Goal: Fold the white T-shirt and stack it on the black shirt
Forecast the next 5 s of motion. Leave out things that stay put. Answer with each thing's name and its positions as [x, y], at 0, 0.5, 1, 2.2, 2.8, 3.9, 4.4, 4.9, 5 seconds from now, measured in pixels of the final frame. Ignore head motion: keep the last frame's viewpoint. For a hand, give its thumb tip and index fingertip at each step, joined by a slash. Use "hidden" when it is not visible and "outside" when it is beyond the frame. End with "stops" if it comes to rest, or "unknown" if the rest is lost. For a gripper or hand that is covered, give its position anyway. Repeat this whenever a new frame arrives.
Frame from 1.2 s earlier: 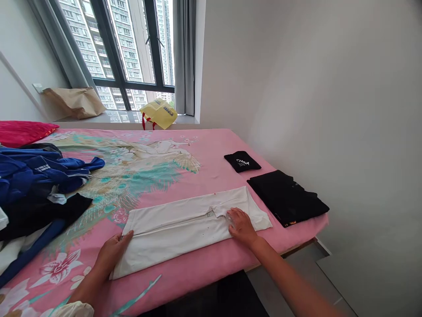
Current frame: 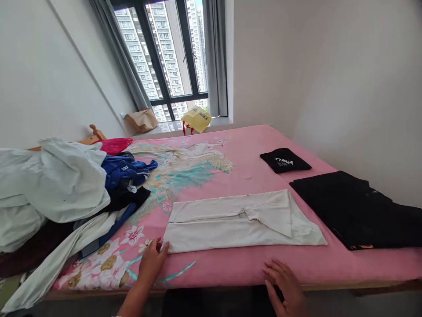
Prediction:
white T-shirt: [237, 221] [237, 221] [222, 225] [235, 216] [244, 218] stops
left hand: [168, 241]/[161, 237] [168, 244]/[164, 252] [175, 217]/[170, 221] [186, 197]/[183, 198] unknown
right hand: [270, 283]/[263, 270] [170, 262]/[167, 244] [169, 250]/[165, 240] [185, 236]/[182, 227] [208, 234]/[206, 235] [196, 216]/[198, 206] [205, 207]/[208, 198] [205, 206]/[207, 208] [203, 205]/[204, 206]

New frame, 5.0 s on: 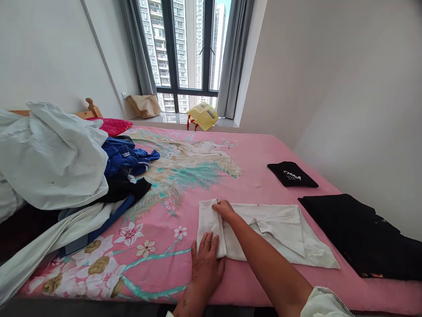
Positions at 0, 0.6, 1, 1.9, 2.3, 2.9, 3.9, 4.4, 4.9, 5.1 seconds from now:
white T-shirt: [262, 232] [247, 235] [249, 233] [248, 232] [260, 232] [259, 232] [258, 236] [261, 233] [277, 222] [296, 223]
left hand: [218, 257]/[219, 237] [156, 254]/[167, 245] [176, 235]/[180, 230] [170, 210]/[181, 203] [206, 218]/[207, 207] [212, 250]/[210, 224] [187, 242]/[186, 237] [198, 223]/[194, 234] [229, 182]/[226, 183] [274, 179]/[269, 180]
right hand: [213, 208]/[214, 209] [197, 205]/[195, 206] [193, 216]/[188, 211] [202, 202]/[194, 199] [209, 204]/[202, 207] [208, 201]/[211, 196] [199, 283]/[191, 256] [203, 248]/[198, 240] [243, 232]/[236, 226] [307, 236]/[291, 228]

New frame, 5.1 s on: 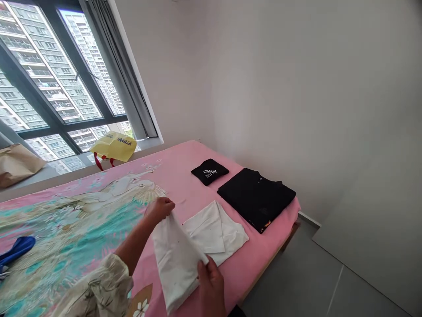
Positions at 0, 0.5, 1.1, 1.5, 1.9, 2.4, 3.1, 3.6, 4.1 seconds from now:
white T-shirt: [194, 248] [211, 238] [211, 237] [211, 237] [212, 239] [213, 242] [208, 244] stops
left hand: [174, 206]/[173, 208] [209, 208]/[209, 210] [215, 203]/[211, 203] [215, 203]/[211, 205] [216, 202]/[213, 205] [215, 201]/[215, 204] [223, 225]/[219, 210] [197, 235]/[196, 224] [198, 251]/[189, 231]
right hand: [201, 260]/[195, 255] [233, 241]/[229, 244] [233, 240]/[231, 241] [233, 241]/[232, 242] [235, 239]/[233, 242] [239, 237]/[239, 249] [233, 242]/[230, 227] [234, 244]/[230, 233] [209, 224]/[210, 211]

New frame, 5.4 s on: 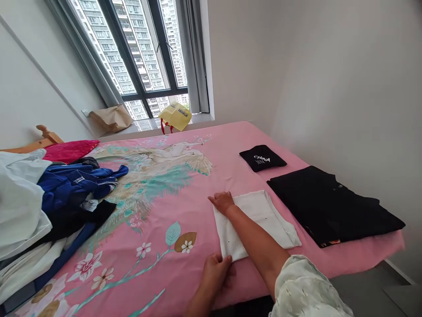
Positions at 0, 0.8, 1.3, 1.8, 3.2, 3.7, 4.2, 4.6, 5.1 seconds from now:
white T-shirt: [256, 223] [250, 217] [233, 209] [214, 252] stops
left hand: [233, 253]/[230, 265] [237, 215]/[240, 215] [219, 246]/[241, 234] [180, 291]/[181, 269] [188, 243]/[189, 254] unknown
right hand: [209, 198]/[215, 202] [266, 223]/[261, 220] unknown

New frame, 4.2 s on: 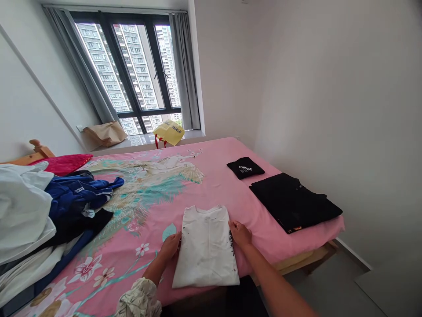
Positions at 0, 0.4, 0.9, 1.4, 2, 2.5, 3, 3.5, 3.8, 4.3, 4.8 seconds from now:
right hand: [230, 221]/[230, 230] [229, 217]/[230, 227] [227, 211]/[227, 218] [226, 207]/[225, 213] [225, 208]/[223, 213] [224, 210]/[223, 214] [224, 209]/[225, 214] [225, 215]/[225, 219] [228, 224]/[232, 231] stops

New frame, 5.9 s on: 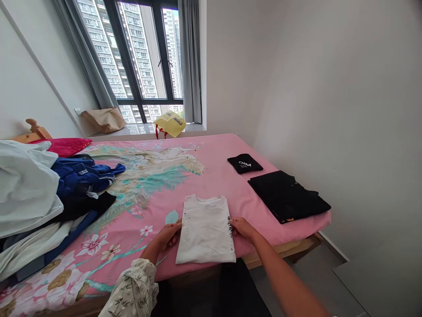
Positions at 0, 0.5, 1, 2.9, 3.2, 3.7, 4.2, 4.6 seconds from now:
left hand: [183, 223]/[180, 232] [183, 227]/[179, 235] [183, 231]/[178, 240] [182, 244]/[175, 256] [183, 247]/[174, 259] [183, 251]/[176, 258] [183, 249]/[175, 261] [181, 247]/[174, 258]
right hand: [228, 221]/[232, 227] [229, 224]/[233, 229] [229, 227]/[233, 232] [232, 243]/[233, 244] [231, 247]/[230, 247] [234, 251]/[236, 253] [233, 250]/[234, 254] [233, 246]/[235, 253]

